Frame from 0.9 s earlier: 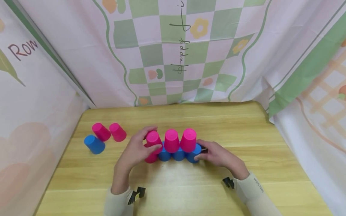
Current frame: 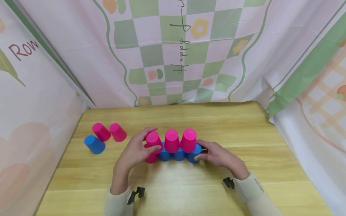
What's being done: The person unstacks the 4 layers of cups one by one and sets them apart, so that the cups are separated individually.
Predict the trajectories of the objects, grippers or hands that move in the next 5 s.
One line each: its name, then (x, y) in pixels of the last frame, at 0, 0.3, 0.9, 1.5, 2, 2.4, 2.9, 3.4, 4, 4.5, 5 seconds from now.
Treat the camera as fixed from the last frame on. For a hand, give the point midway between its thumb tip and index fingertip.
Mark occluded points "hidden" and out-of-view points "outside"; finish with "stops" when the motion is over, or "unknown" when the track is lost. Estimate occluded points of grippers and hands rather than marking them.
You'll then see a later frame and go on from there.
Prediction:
pink plastic cup: (154, 141) (151, 140) (147, 139) (135, 139) (125, 138) (117, 139) (110, 141) (109, 144) stops
left hand: (167, 138) (164, 137) (159, 135) (146, 133) (136, 132) (128, 134) (119, 136) (118, 139) stops

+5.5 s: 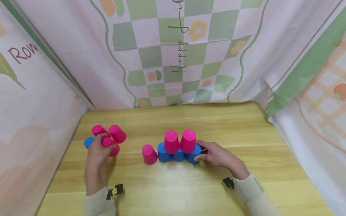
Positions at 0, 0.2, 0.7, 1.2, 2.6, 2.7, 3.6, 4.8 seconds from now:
left hand: (118, 140) (117, 139) (116, 133) (123, 129) (163, 135) (164, 135) (176, 136) (181, 138)

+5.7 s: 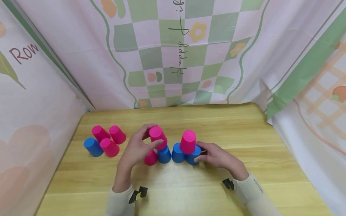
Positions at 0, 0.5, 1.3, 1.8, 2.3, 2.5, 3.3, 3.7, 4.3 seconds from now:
pink plastic cup: (158, 137) (144, 130) (134, 130) (130, 132) (129, 134) (129, 135) (128, 138) stops
left hand: (167, 133) (152, 126) (141, 125) (138, 127) (136, 129) (136, 130) (135, 133) stops

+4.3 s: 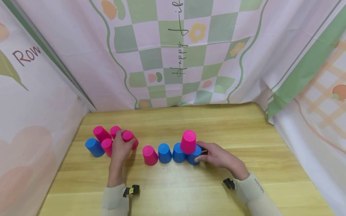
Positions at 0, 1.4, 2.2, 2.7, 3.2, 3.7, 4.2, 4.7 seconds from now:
left hand: (136, 135) (146, 124) (169, 128) (179, 130) (193, 133) (198, 135) stops

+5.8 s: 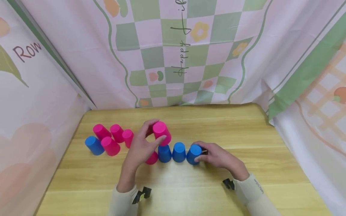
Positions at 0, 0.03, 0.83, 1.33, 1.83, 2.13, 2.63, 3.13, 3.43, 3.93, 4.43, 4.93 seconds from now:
pink plastic cup: (162, 133) (161, 133) (133, 132) (121, 139) (120, 151) (122, 152) stops
left hand: (170, 129) (169, 129) (139, 127) (129, 133) (127, 145) (129, 147) (130, 149) (129, 150) (130, 150) (130, 150) (131, 147) (132, 142)

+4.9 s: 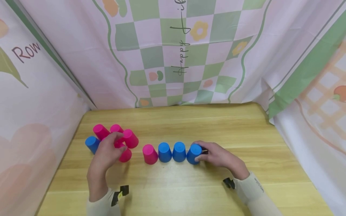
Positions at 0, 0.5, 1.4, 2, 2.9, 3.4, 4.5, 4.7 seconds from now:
pink plastic cup: (150, 154) (150, 154) (150, 154) (151, 155) (151, 155) (148, 156) (136, 162) (133, 165)
left hand: (133, 142) (143, 138) (159, 148) (160, 152) (159, 153) (156, 154) (145, 159) (141, 160)

